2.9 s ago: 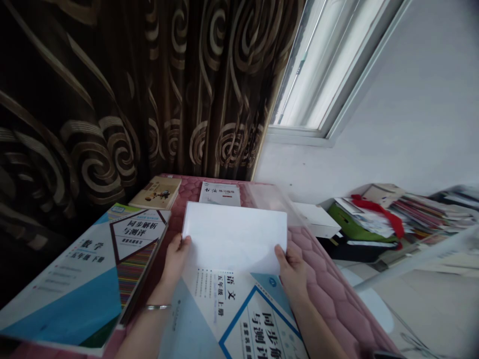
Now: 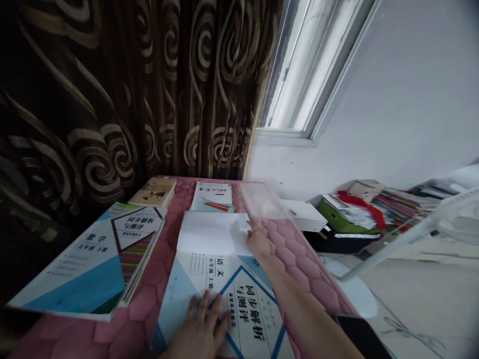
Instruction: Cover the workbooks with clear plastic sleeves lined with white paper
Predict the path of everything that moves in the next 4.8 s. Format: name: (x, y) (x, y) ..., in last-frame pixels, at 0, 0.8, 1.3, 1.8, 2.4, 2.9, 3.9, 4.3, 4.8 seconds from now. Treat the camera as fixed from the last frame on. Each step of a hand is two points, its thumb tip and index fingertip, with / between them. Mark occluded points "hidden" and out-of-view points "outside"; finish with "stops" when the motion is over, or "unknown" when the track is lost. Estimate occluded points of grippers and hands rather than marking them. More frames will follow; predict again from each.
left hand: (216, 339)/(230, 315) (217, 346)/(228, 329) (207, 236)/(203, 226) (213, 233)/(206, 222) (211, 227)/(211, 216) (196, 222)/(188, 213) (197, 245)/(193, 233) stops
right hand: (251, 231)/(249, 223) (198, 243)/(202, 231) (208, 242)/(210, 229) (240, 241)/(245, 231) (211, 223)/(215, 215) (235, 225)/(242, 218) (189, 218)/(201, 208) (201, 212)/(204, 214) (205, 219)/(202, 215)

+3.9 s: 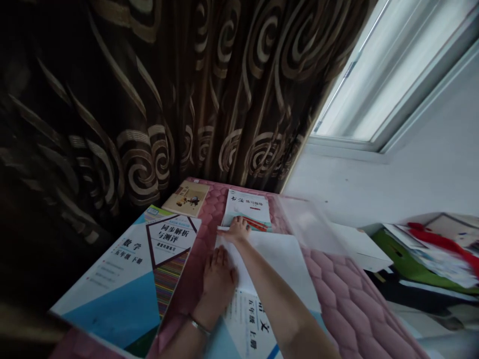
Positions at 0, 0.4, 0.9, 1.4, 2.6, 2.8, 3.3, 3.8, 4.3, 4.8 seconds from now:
Chinese language workbook with clear cover: (258, 302) (258, 300) (259, 301) (258, 301) (260, 305) (260, 301) (258, 299) (254, 300) (253, 298) (248, 295)
left hand: (230, 267)/(226, 250) (230, 267)/(226, 251) (229, 267)/(226, 251) (231, 267)/(227, 250) (232, 266)/(226, 250) (230, 266)/(227, 251) (229, 266)/(226, 251) (230, 264)/(226, 248) (254, 251)/(249, 235) (243, 245)/(237, 230)
right hand: (220, 230)/(233, 220) (234, 226)/(236, 228) (239, 236)/(235, 229) unknown

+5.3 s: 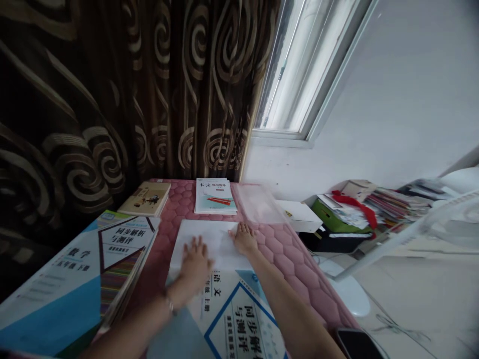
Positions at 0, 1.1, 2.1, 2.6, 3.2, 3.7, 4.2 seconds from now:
Chinese language workbook with clear cover: (213, 277) (198, 313) (196, 309) (197, 306) (199, 304) (208, 309) (206, 306)
left hand: (212, 259)/(209, 246) (225, 350)/(227, 325) (261, 288)/(251, 267) (261, 289)/(251, 265) (260, 288)/(251, 265) (201, 253)/(195, 238) (189, 252)/(186, 236)
right hand: (231, 230)/(241, 223) (223, 255)/(236, 243) (245, 253)/(245, 237) (244, 244)/(253, 240) (243, 235)/(252, 233) (247, 248)/(240, 240) (201, 247)/(208, 237)

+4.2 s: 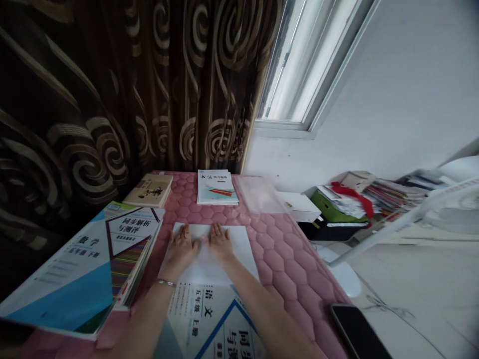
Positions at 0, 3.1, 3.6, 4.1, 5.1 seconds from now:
Chinese language workbook with clear cover: (210, 289) (209, 280) (206, 278) (212, 280) (211, 284)
left hand: (193, 241)/(189, 227) (141, 287)/(139, 292) (136, 293)/(136, 297) (136, 290)/(133, 299) (166, 265)/(156, 276)

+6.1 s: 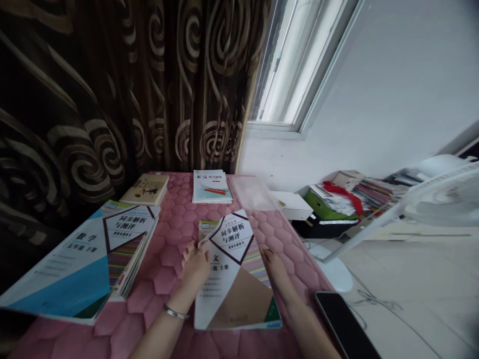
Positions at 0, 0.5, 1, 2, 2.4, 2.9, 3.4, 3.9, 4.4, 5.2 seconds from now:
Chinese language workbook with clear cover: (234, 269) (238, 266) (234, 267) (219, 264) (219, 264) (219, 266) (218, 265) (219, 265) (217, 267) (215, 267)
left hand: (207, 252)/(209, 243) (202, 243)/(206, 230) (203, 244)/(204, 234) (201, 247)/(201, 234) (219, 253)/(220, 238) (197, 253)/(193, 237) (211, 244)/(206, 232) (190, 240)/(197, 231) (228, 245)/(226, 230) (209, 262)/(211, 243)
right hand: (259, 246)/(254, 256) (251, 237)/(246, 241) (256, 244)/(254, 249) (242, 247)/(236, 237) (243, 247)/(239, 238) (243, 247)/(239, 236) (233, 236)/(233, 227) (234, 237)/(234, 228) (233, 238)/(233, 228) (227, 245)/(226, 234)

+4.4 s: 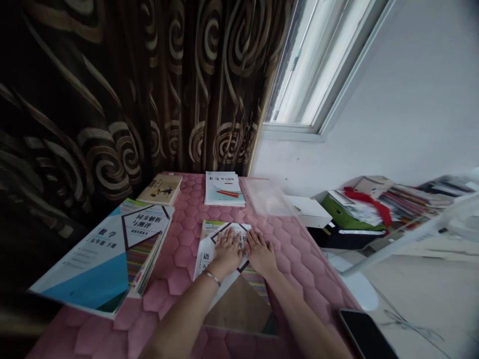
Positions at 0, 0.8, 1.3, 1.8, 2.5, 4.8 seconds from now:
Chinese language workbook with clear cover: (231, 271) (229, 271) (229, 271) (229, 271) (229, 271) (232, 235)
left hand: (241, 249)/(239, 234) (222, 265)/(224, 246) (212, 300)/(215, 272) (239, 259)/(239, 243) (218, 240)/(216, 226) unknown
right hand: (247, 242)/(246, 232) (239, 249)/(239, 237) (223, 280)/(223, 260) (246, 288)/(249, 268) (231, 233)/(234, 223) (251, 257)/(235, 248)

